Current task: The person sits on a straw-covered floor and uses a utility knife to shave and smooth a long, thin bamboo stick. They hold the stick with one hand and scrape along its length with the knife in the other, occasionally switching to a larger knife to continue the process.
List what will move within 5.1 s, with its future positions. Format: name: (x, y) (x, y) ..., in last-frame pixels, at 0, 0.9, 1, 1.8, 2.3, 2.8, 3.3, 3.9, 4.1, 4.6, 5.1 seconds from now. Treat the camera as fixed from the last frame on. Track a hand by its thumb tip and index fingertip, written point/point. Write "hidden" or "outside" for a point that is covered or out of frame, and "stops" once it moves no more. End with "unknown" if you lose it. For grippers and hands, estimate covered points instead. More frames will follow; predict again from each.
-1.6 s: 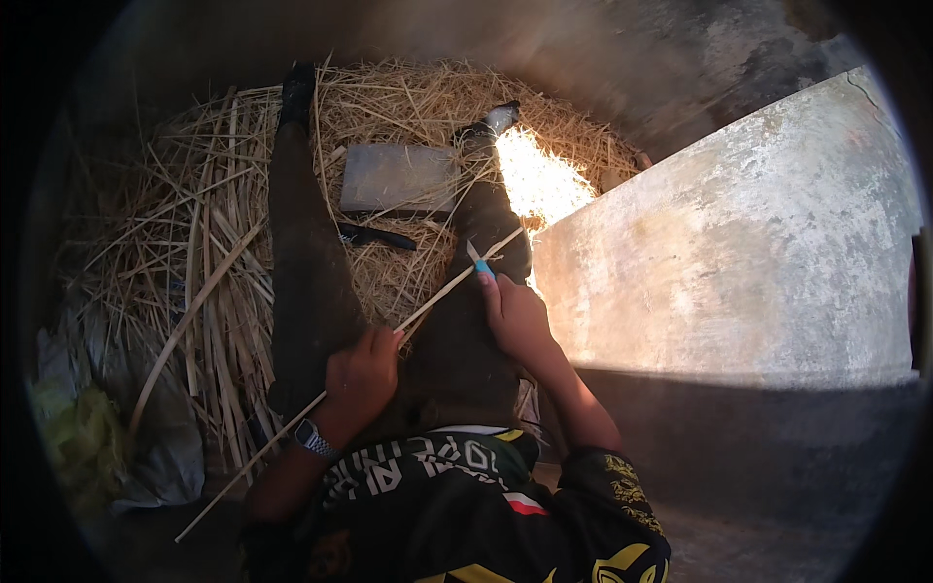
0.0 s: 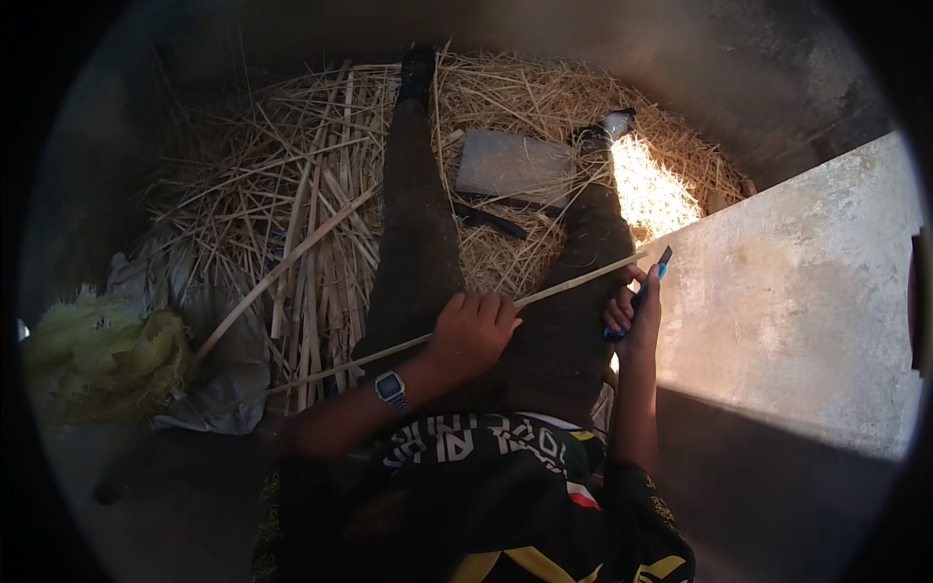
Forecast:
long thin bamboo stick: (458, 325) (452, 340) (450, 338) (442, 337) (449, 331) (457, 333) (461, 327) (469, 333) (466, 324) (457, 328) (458, 327)
blue utility knife: (641, 294) (635, 289) (633, 290) (638, 302) (596, 301) (661, 281) (587, 292) (665, 269) (655, 286) (575, 307) (612, 298)
left hand: (511, 321)/(501, 316) (524, 336)/(525, 310) (528, 328)/(522, 303) (520, 333)/(512, 326) (514, 313)/(503, 317) (515, 322)/(504, 322) (513, 303)/(507, 311) (519, 321)/(514, 323) (516, 311)/(511, 312) (515, 312)/(506, 317) (514, 306)/(509, 308)
right hand: (659, 270)/(627, 271) (631, 269)/(617, 275) (629, 270)/(616, 276) (662, 288)/(632, 280) (587, 303)/(594, 323) (660, 277)/(648, 303) (582, 296)/(591, 318) (665, 270)/(648, 290) (653, 284)/(632, 307) (564, 312)/(585, 321) (607, 304)/(606, 320)

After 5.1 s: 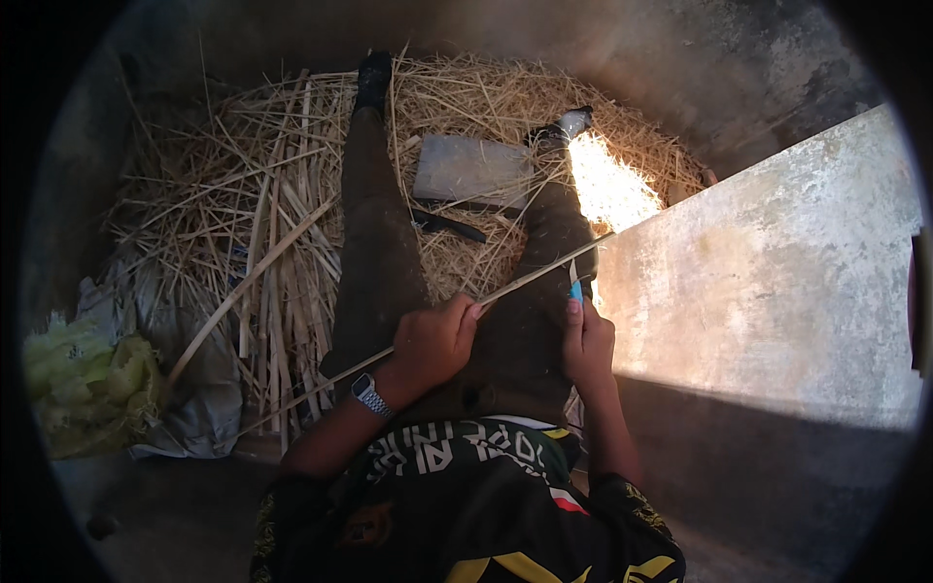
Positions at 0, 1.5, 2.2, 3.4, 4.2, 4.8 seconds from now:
long thin bamboo stick: (423, 334) (425, 326) (470, 280) (484, 267) (474, 269) (482, 266)
blue utility knife: (576, 296) (608, 244) (496, 291) (502, 288) (577, 194) (497, 286)
left hand: (477, 310)/(472, 312) (472, 307)/(469, 309) (444, 307)/(439, 309) (444, 309)/(439, 316) (437, 314)/(431, 323) (441, 305)/(429, 324)
right hand: (571, 302)/(571, 318) (577, 224)/(568, 239) (493, 299)/(508, 302) (493, 298)/(526, 292) (571, 198)/(581, 219) (491, 293)/(520, 293)

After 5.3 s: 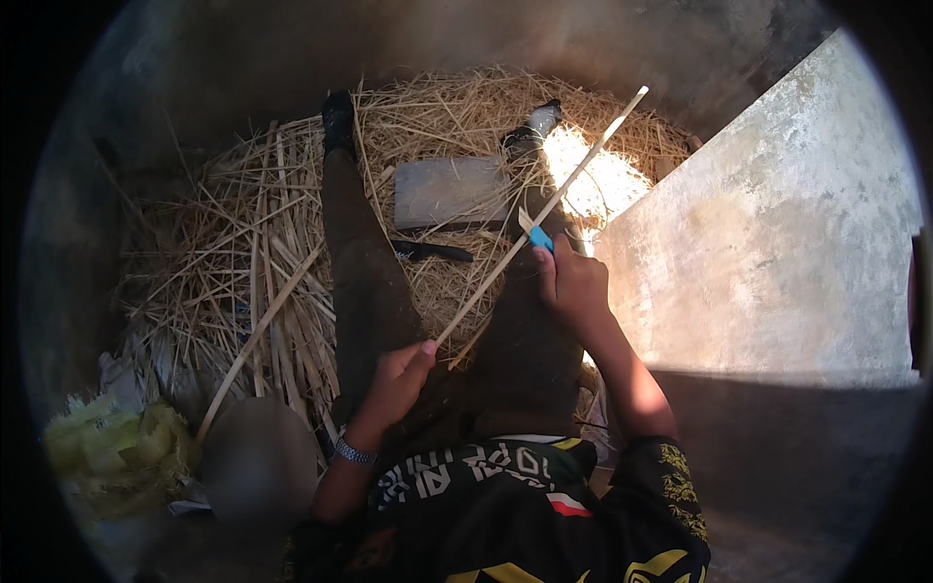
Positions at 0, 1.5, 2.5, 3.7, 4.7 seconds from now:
long thin bamboo stick: (477, 296) (487, 334) (503, 328) (443, 305) (430, 298)
blue utility knife: (542, 242) (612, 272) (657, 266) (632, 246) (525, 183)
left hand: (431, 344)/(428, 372) (448, 366)/(440, 372) (451, 368)/(443, 374) (417, 338)/(411, 347) (406, 339)/(403, 354)
right hand: (535, 250)/(553, 255) (624, 258)/(602, 287) (686, 243)/(646, 273) (630, 255)/(617, 275) (520, 188)/(530, 209)

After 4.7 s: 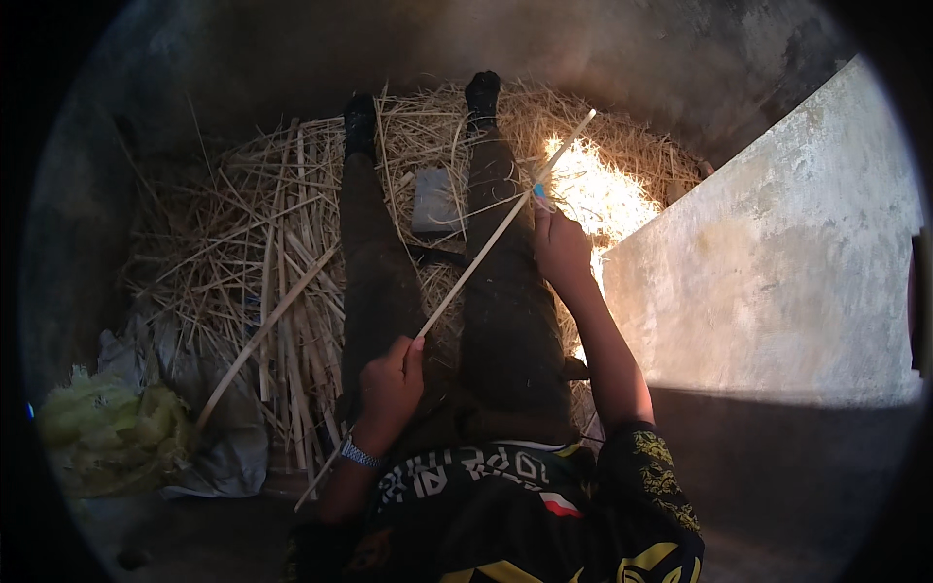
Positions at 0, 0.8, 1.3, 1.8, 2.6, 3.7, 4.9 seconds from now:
long thin bamboo stick: (445, 303) (453, 305) (461, 302) (460, 315) (469, 310) (456, 304) (407, 269)
blue utility knife: (542, 198) (519, 254) (519, 267) (530, 270) (598, 207) (548, 219) (646, 191)
left hand: (419, 342)/(414, 356) (422, 347)/(417, 360) (424, 351)/(420, 363) (427, 350)/(419, 367) (431, 351)/(419, 370) (422, 347)/(416, 369) (376, 373)/(377, 388)
right hand: (537, 202)/(545, 224) (517, 259)/(538, 277) (518, 274)/(540, 282) (529, 273)/(550, 278) (595, 212)/(599, 234) (539, 225)/(561, 230) (641, 184)/(629, 217)

